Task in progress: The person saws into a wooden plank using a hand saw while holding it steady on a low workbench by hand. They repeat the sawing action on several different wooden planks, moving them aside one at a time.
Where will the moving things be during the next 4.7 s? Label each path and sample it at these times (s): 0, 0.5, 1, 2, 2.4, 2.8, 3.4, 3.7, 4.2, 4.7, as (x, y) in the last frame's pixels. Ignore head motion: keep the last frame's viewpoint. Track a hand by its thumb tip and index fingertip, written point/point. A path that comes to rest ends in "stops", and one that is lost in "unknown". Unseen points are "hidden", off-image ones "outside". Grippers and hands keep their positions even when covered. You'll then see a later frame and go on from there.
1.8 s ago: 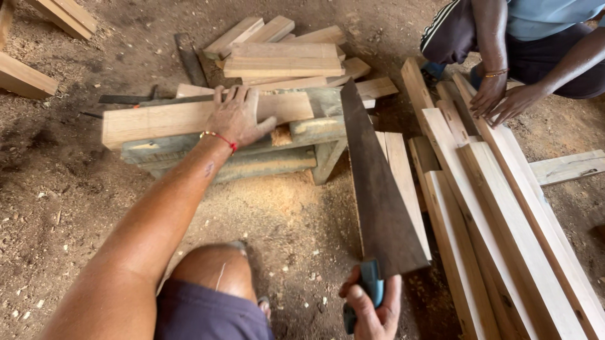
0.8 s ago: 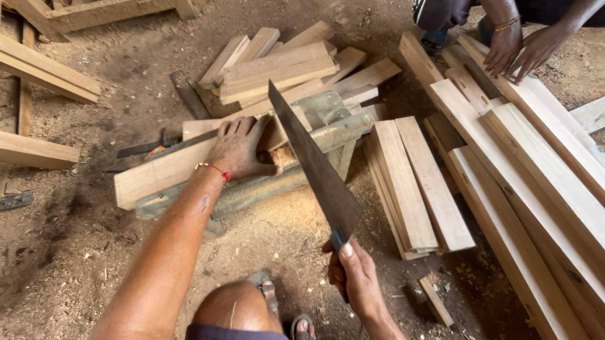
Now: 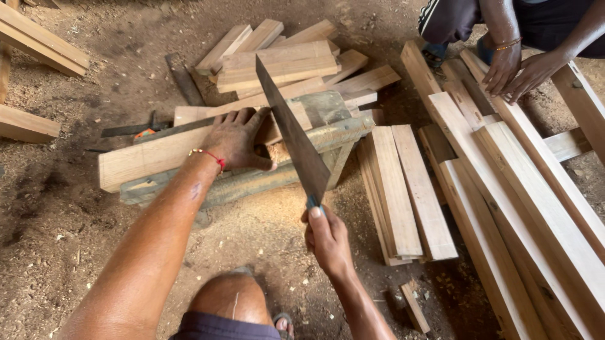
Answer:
hand saw with blue handle: (302, 151) (303, 153) (321, 199) (308, 165) (307, 168) (293, 134) (325, 196) (289, 125) (306, 156) (329, 215)
left hand: (272, 171)/(263, 106) (272, 174)/(263, 107) (271, 173)/(261, 107) (263, 171)/(251, 111) (266, 172)/(249, 112) (267, 172)/(249, 114) (267, 174)/(250, 116) (265, 172)/(250, 113) (267, 173)/(253, 116) (269, 176)/(253, 117)
right hand: (316, 212)/(305, 225) (318, 218)/(308, 231) (340, 268)/(326, 283) (323, 232)/(322, 236) (324, 244)/(321, 236) (302, 193)/(304, 184) (342, 274)/(347, 253) (298, 182)/(300, 178) (317, 225)/(317, 221) (344, 300)/(349, 276)

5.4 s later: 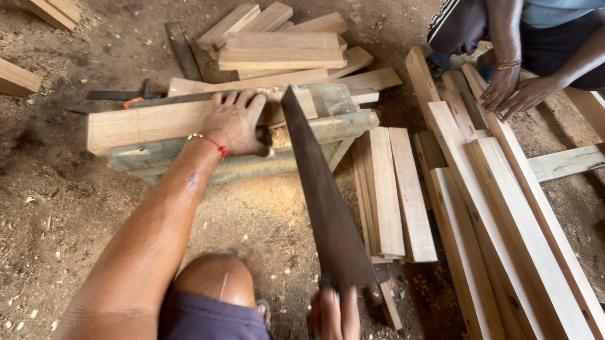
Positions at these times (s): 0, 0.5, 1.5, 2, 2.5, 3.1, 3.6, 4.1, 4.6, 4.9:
hand saw with blue handle: (326, 206) (306, 133) (322, 192) (328, 217) (313, 163) (308, 140) (304, 122) (319, 177) (332, 227) (299, 115)
right hand: (333, 292)/(328, 275) (308, 201)/(309, 192) (328, 274)/(322, 265) (337, 288)/(330, 278) (317, 237)/(325, 225) (308, 206)/(312, 200) (302, 176)/(307, 170) (318, 246)/(315, 249) (338, 301)/(336, 290) (301, 179)/(306, 169)

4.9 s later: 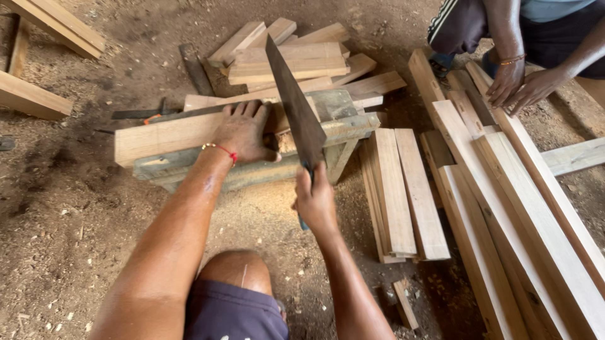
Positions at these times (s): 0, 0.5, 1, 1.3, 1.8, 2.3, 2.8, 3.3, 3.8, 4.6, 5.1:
hand saw with blue handle: (300, 119) (334, 222) (322, 185) (318, 178) (337, 220) (327, 197) (312, 138) (311, 137) (335, 230) (353, 229) (354, 231)
left hand: (280, 165)/(265, 104) (279, 165)/(268, 102) (277, 164)/(265, 103) (278, 164)/(263, 103) (281, 165)/(269, 104) (280, 166)/(269, 104) (279, 164)/(268, 102) (281, 164)/(268, 98) (284, 164)/(272, 99) (288, 131)/(272, 100) (285, 127)/(274, 111)
right hand: (304, 180)/(309, 170) (341, 300)/(345, 282) (327, 252)/(321, 260) (323, 243)/(320, 248) (343, 295)/(359, 282) (331, 264)/(326, 268) (315, 202)/(322, 190) (313, 195)/(321, 186) (342, 300)/(339, 291) (347, 301)/(353, 281) (348, 300)/(355, 282)

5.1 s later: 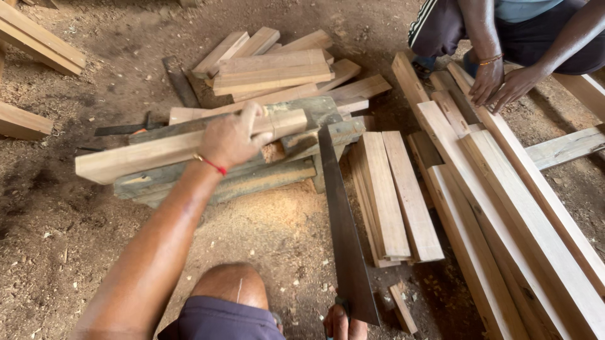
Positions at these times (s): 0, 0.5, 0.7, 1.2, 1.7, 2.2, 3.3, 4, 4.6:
hand saw with blue handle: (344, 236) (324, 219) (325, 218) (306, 184) (325, 225) (304, 180) (289, 141) (293, 157) (329, 243)
light wooden plank: (195, 144) (202, 142) stops
left hand: (266, 137)/(255, 123) (262, 123)/(250, 115) (274, 160)/(250, 108) (271, 169)/(246, 106) stops
right hand: (343, 306)/(349, 288) (339, 299)/(339, 279) (340, 289)/(338, 270) (317, 246)/(314, 254) (340, 295)/(338, 289) (317, 245)/(324, 237) (298, 191)/(298, 191) (306, 216)/(309, 208) (346, 315)/(346, 301)

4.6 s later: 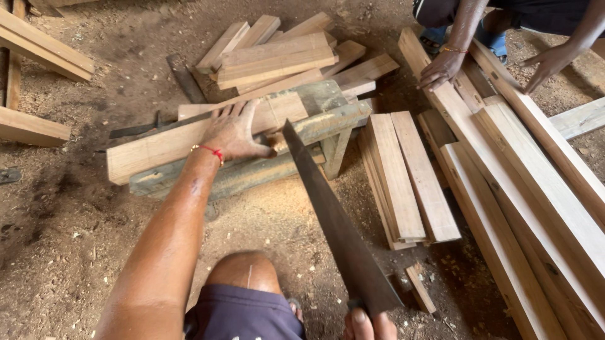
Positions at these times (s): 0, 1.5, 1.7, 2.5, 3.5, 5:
hand saw with blue handle: (341, 232) (335, 221) (354, 228) (324, 201) (310, 184) (362, 216)
left hand: (277, 158)/(253, 98) (258, 119)/(251, 102) (253, 110)/(248, 100) (271, 158)/(248, 101) (270, 156)/(247, 101) (265, 137)/(258, 102)
right hand: (361, 303)/(361, 289) (341, 287)/(337, 281) (356, 288)/(350, 297) (339, 270)/(333, 277) (328, 247)/(320, 248) (364, 280)/(351, 273)

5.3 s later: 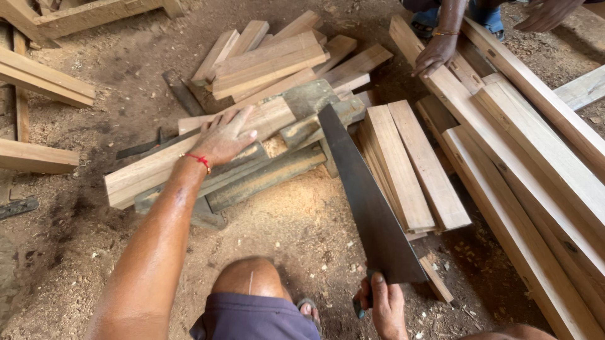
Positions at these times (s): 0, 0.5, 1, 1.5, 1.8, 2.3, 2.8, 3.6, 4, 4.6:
hand saw with blue handle: (371, 208) (371, 208) (338, 177) (306, 160) (303, 158) (298, 158) (289, 146) (316, 186) (293, 148) (309, 167)
left hand: (256, 135)/(249, 108) (268, 168)/(254, 107) (270, 166)/(252, 107) (269, 169)/(251, 111) (268, 169)/(250, 111) (265, 169)/(250, 110) stops
right hand: (378, 273)/(366, 264) (379, 272)/(367, 264) (359, 259)/(351, 261) (333, 223)/(328, 228) (326, 221)/(325, 227) (321, 224)/(321, 229) (310, 205)/(310, 200) (340, 257)/(353, 240) (314, 210)/(314, 204) (334, 236)/(340, 226)

